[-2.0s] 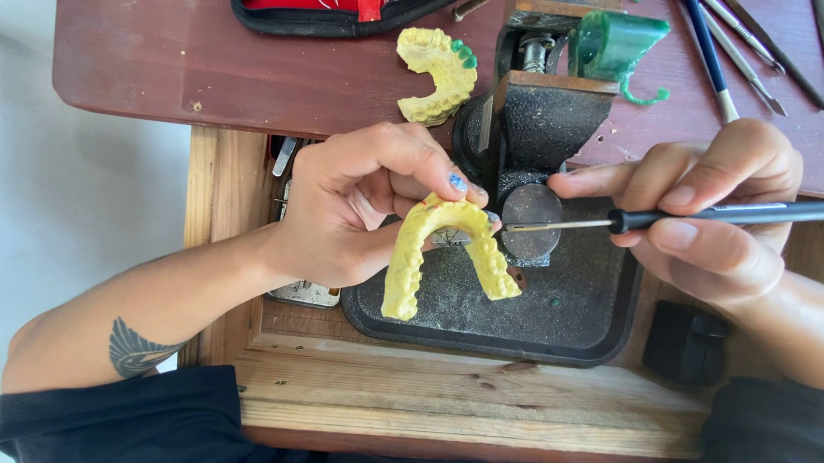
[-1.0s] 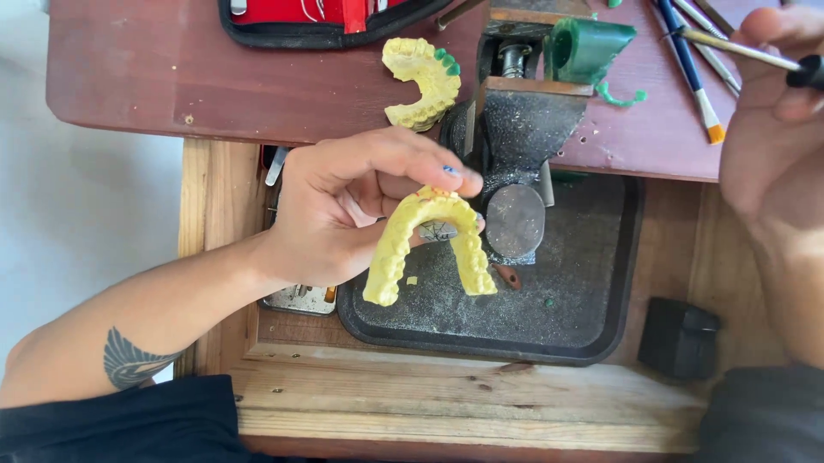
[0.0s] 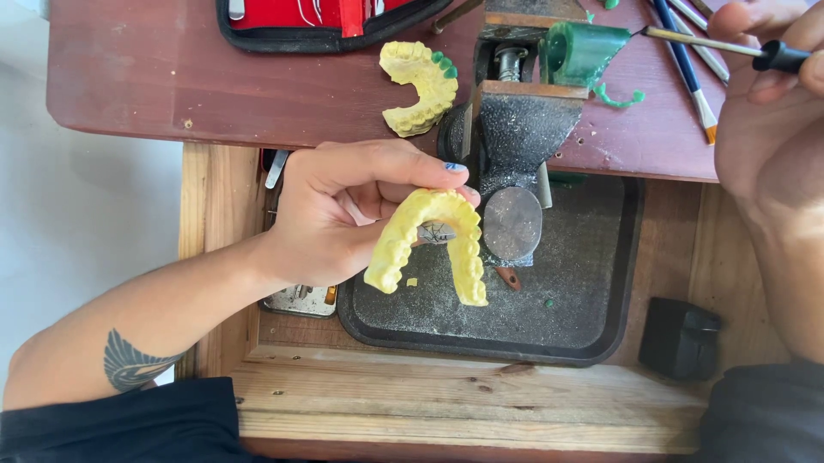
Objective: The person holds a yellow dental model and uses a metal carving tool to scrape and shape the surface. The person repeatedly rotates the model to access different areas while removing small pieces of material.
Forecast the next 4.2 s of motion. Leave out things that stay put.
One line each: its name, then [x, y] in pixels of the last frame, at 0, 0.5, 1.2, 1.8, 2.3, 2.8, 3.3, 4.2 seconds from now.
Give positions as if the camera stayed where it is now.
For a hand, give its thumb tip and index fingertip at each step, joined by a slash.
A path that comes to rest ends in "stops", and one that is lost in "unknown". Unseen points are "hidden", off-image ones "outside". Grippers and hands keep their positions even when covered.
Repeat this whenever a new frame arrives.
black-handled metal carving tool: [778, 57] [776, 58] [749, 148] [616, 231] [609, 229] [613, 229] stops
left hand: [433, 219]/[452, 182] [436, 221]/[451, 183] [441, 233]/[452, 184] [442, 220]/[454, 188] [441, 236]/[453, 184] stops
right hand: [800, 60]/[793, 94] [801, 65]/[791, 99] [784, 157]/[766, 157] [651, 232]/[671, 212] [641, 233]/[666, 214] [643, 235]/[666, 213] [642, 229]/[666, 207] [652, 230]/[668, 204]

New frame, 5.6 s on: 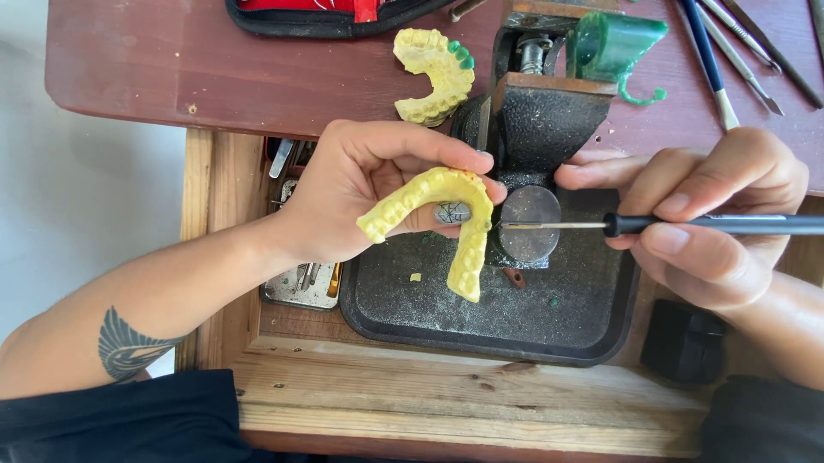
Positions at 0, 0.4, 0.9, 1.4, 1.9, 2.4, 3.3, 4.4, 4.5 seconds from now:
plain yellow dental model: [453, 186] [452, 187] [451, 188] [453, 187] [453, 188] [453, 189] [448, 159] [451, 180] [449, 182]
black-handled metal carving tool: [628, 224] [627, 224] [631, 222] [631, 223] [631, 223] [629, 221] [822, 61] [820, 61] [814, 62]
left hand: [447, 210]/[483, 166] [448, 211]/[484, 168] [449, 213]/[483, 167] [448, 211]/[484, 168] [448, 211]/[484, 168] [449, 211]/[484, 168] [448, 202]/[472, 132] [453, 216]/[481, 157] [454, 221]/[481, 160]
right hand: [658, 232]/[687, 208] [654, 232]/[686, 209] [662, 230]/[689, 207] [660, 228]/[686, 207] [659, 231]/[684, 206] [658, 229]/[685, 206] outside/[813, 98] outside/[820, 98] outside

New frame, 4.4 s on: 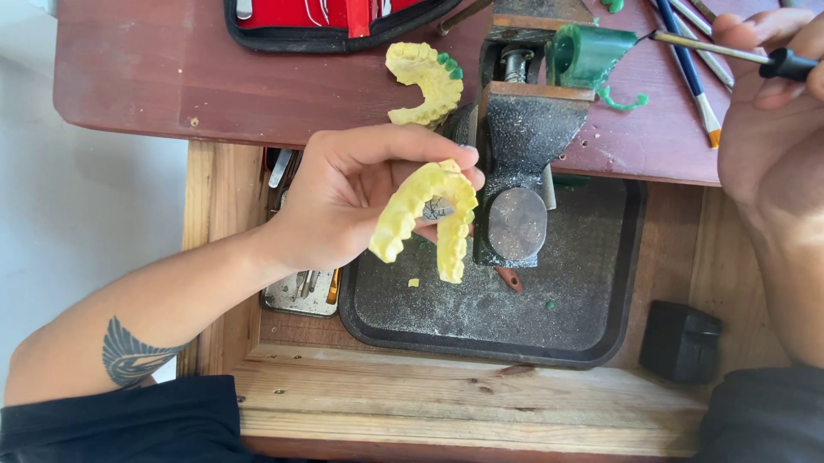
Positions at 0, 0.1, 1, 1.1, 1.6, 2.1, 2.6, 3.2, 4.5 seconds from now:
plain yellow dental model: [438, 183] [436, 184] [442, 184] [443, 192] [454, 210] [453, 209] [453, 206] [452, 202] [448, 199]
black-handled metal carving tool: [787, 64] [781, 65] [726, 184] [660, 238] [607, 252] stops
left hand: [441, 216]/[465, 160] [442, 221]/[465, 162] [440, 226]/[468, 164] [441, 219]/[471, 159] [443, 224]/[477, 179] [441, 225]/[475, 180] stops
right hand: [807, 60]/[789, 99] [808, 65]/[801, 104] [768, 201]/[774, 176] [700, 249]/[717, 220] [637, 260]/[660, 238] [634, 259]/[657, 235] stops

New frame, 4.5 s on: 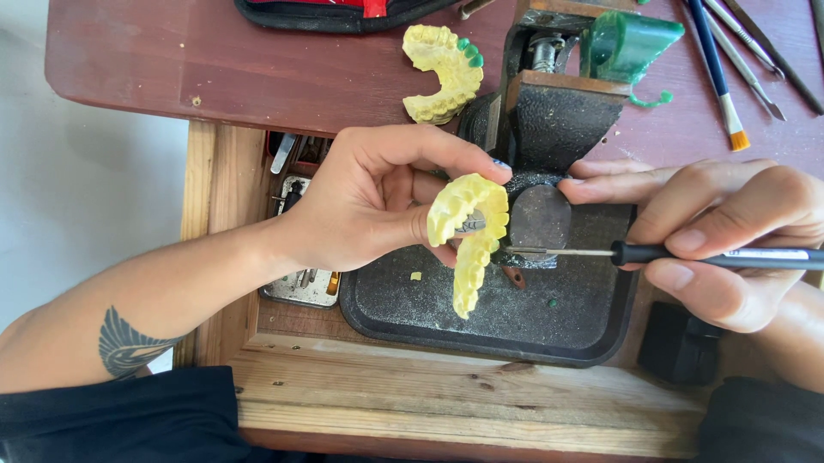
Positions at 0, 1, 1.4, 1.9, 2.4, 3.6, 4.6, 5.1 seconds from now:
black-handled metal carving tool: [635, 253] [659, 231] [823, 106] outside outside stops
left hand: [460, 222]/[497, 173] [467, 228]/[497, 179] [466, 220]/[498, 158] [468, 220]/[502, 158] [462, 210]/[495, 139] [467, 215]/[502, 158] stops
right hand: [664, 263]/[698, 240] [693, 245]/[721, 219] outside/[803, 140] outside outside outside outside outside

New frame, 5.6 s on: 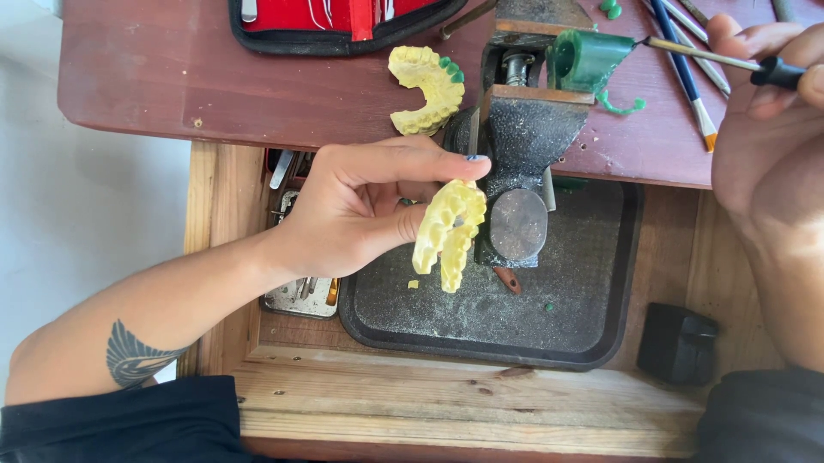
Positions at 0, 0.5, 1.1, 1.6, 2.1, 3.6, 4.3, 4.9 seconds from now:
plain yellow dental model: [458, 207] [458, 231] [460, 236] [461, 236] [461, 239] [463, 249] stops
black-handled metal carving tool: [778, 73] [635, 260] [603, 259] [601, 257] [600, 251] [600, 247] [603, 248] [606, 253]
left hand: [449, 218]/[475, 166] [448, 225]/[481, 182] [450, 230]/[477, 187] [449, 231]/[478, 186] [452, 235]/[477, 189] [452, 246]/[473, 200] [447, 247]/[475, 203] [453, 249]/[478, 195]
right hand: [809, 73]/[800, 110] [665, 268]/[687, 245] [627, 274]/[649, 255] [627, 269]/[649, 254] [630, 260]/[650, 238] [629, 247]/[658, 238] [635, 249]/[656, 238] [638, 255]/[662, 238]

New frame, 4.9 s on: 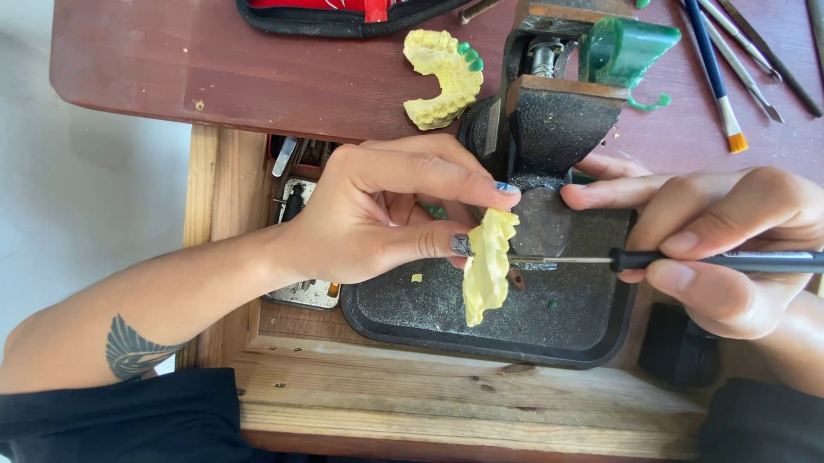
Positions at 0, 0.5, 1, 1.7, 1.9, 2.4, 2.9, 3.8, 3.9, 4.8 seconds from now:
plain yellow dental model: [489, 256] [487, 254] [487, 254] [485, 253] [482, 252] [479, 251] [478, 251] [463, 194] [463, 186] [468, 223]
black-handled metal carving tool: [633, 260] [633, 258] [630, 258] [633, 255] [636, 254] [632, 253] [631, 251] [806, 85] stops
left hand: [472, 251]/[503, 195] [471, 243]/[502, 196] [471, 242]/[503, 197] [471, 240]/[502, 196] [471, 240]/[500, 197] [468, 246]/[497, 198] [465, 245]/[493, 203] [456, 206]/[482, 152] [454, 208]/[481, 140] [453, 228]/[484, 174]
right hand: [668, 263]/[697, 247] [665, 262]/[693, 245] [665, 261]/[698, 246] [669, 260]/[699, 242] [670, 259]/[700, 240] [667, 255]/[694, 239] [666, 255]/[696, 240] outside/[821, 120] outside outside/[815, 137]

